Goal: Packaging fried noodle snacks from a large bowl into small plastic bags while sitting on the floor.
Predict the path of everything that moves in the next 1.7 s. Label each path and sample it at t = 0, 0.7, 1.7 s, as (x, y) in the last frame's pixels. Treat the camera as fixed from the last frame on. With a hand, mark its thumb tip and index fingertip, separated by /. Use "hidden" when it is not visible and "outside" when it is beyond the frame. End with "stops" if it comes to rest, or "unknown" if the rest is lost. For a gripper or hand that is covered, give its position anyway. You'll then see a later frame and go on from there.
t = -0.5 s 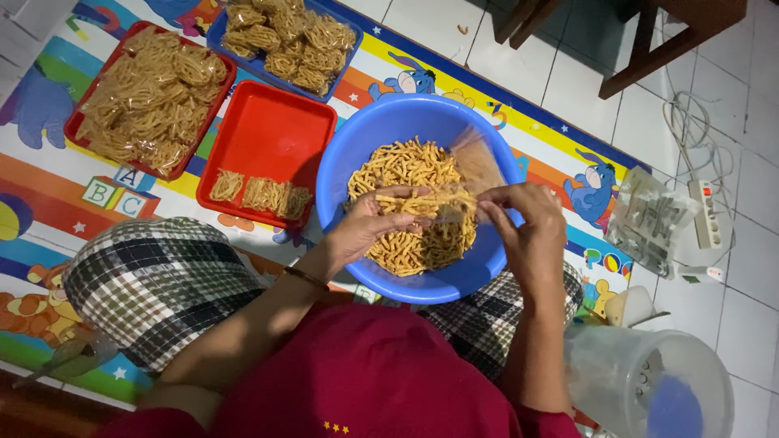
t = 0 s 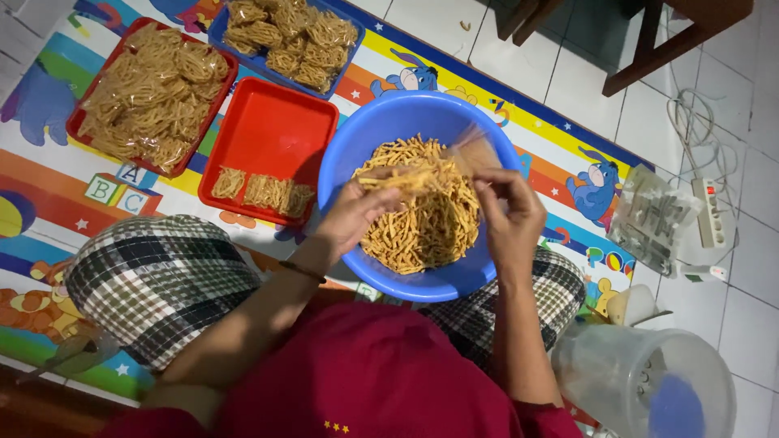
right hand: (471, 188)/(469, 181) (403, 233)/(400, 228) (467, 179)/(463, 172)

